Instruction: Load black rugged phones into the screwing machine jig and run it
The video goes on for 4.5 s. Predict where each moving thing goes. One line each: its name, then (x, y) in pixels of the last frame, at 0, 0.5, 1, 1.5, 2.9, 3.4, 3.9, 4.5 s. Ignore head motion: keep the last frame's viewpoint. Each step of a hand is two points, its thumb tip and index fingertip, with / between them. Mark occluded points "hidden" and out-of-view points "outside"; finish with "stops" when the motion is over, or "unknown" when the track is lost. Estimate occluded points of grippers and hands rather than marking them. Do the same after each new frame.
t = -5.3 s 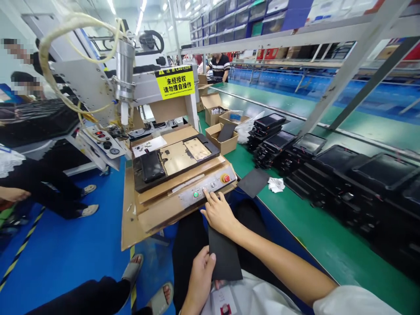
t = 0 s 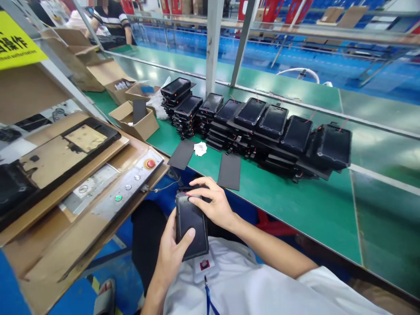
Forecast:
black rugged phone: (192, 226) (182, 216) (173, 213) (205, 178) hidden (206, 170) (211, 171) (203, 165)
black foam sheet: (195, 254) (186, 241) (179, 235) (209, 194) hidden (210, 183) hidden hidden
left hand: (191, 227)/(180, 205) (181, 217)/(171, 198) (173, 214)/(164, 199) (209, 176)/(203, 163) unknown
right hand: (192, 199)/(187, 195) (187, 209)/(178, 210) (191, 212)/(185, 207) (215, 166)/(211, 164) (229, 172)/(227, 169) (225, 166)/(221, 159) (211, 154)/(212, 149) (191, 165)/(192, 156)

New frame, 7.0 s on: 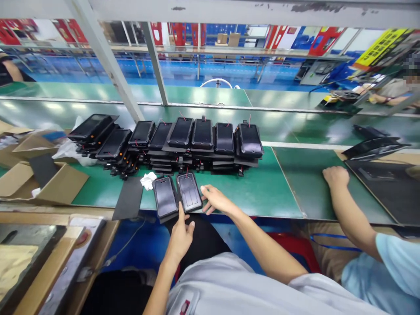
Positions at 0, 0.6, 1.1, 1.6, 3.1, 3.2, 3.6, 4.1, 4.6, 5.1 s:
black rugged phone: (189, 192) (190, 192) (195, 195) (196, 188) hidden (299, 188) stops
black rugged phone: (165, 196) (165, 196) (165, 196) (165, 196) (165, 197) (167, 199) (168, 199) (167, 190) (121, 231) hidden
black foam sheet: (199, 198) hidden hidden (207, 201) hidden (292, 198) (292, 198) (292, 198) hidden hidden
black foam sheet: (169, 217) (169, 217) (169, 217) (169, 217) (174, 211) (177, 214) (179, 215) (169, 211) (124, 198) (124, 198)
left hand: (192, 221)/(181, 203) (188, 212)/(190, 211) (194, 212)/(196, 215) (191, 202)/(190, 209) (170, 206)/(160, 208) (170, 207)/(161, 213) (171, 204)/(164, 218) (167, 201)/(165, 208) (124, 252)/(129, 235) unknown
right hand: (201, 186)/(201, 189) (198, 190)/(196, 197) (204, 196)/(201, 199) (211, 209)/(211, 211) unknown

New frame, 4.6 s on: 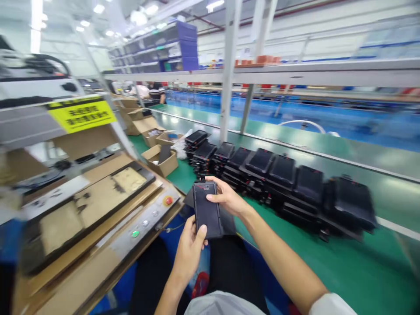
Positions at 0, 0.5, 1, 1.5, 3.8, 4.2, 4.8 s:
black rugged phone: (207, 209) (54, 229) (50, 224) (59, 224) (48, 213) hidden hidden
black foam sheet: (226, 222) (226, 222) (226, 222) (226, 222) (226, 222) (226, 222) (232, 213)
left hand: (205, 224)/(205, 216) (59, 254)/(42, 244) (19, 282)/(18, 272) (27, 311)/(46, 294) unknown
right hand: (210, 197)/(205, 179) (56, 213)/(53, 202) (42, 212)/(41, 205) (52, 213)/(54, 208) (158, 262)/(155, 252) (220, 253)/(214, 239) (243, 243)/(236, 231)

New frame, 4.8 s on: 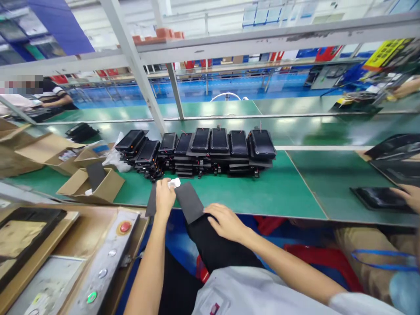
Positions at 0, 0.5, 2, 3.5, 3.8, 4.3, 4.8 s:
black rugged phone: (262, 144) (262, 144) (262, 144) (266, 137) (244, 179) (204, 198) (206, 198)
black foam sheet: (190, 202) (191, 196) (197, 203) (196, 197) (183, 200) (176, 234) (187, 247)
crumpled white cloth: (174, 183) (171, 183) (172, 193) stops
black foam sheet: hidden hidden hidden (275, 125) (235, 189) (209, 213) (209, 210)
left hand: (173, 188)/(174, 184) (170, 173)/(163, 178) (181, 208)/(179, 208) (193, 203)/(187, 195) (181, 205)/(178, 198) (174, 242)/(160, 227) (181, 256)/(171, 241)
right hand: (210, 219)/(201, 213) (198, 208)/(192, 202) (182, 193)/(183, 174) (263, 132)/(271, 129) (238, 174)/(241, 164) (199, 196)/(203, 178) (199, 184)/(197, 181)

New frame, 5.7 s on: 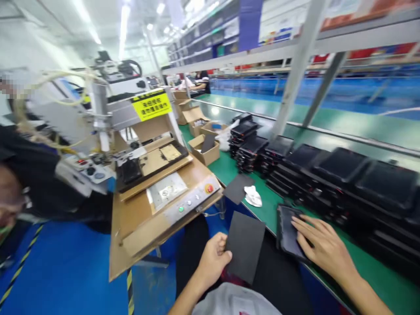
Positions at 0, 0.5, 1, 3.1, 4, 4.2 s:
black rugged phone: (130, 171) (130, 171) (127, 186) hidden hidden hidden
black rugged phone: (292, 231) hidden hidden (299, 237) (226, 229) (196, 210)
black foam sheet: (244, 246) (179, 244) (143, 263) outside hidden hidden
black foam sheet: (281, 238) hidden hidden (306, 259) (241, 249) (214, 252)
left hand: (235, 253)/(231, 246) (171, 256)/(175, 242) (130, 275)/(138, 264) (308, 256)/(293, 245) (224, 250)/(222, 233) (200, 259)/(206, 241)
right hand: (298, 234)/(289, 224) (175, 183)/(176, 177) (113, 188)/(132, 166) unknown

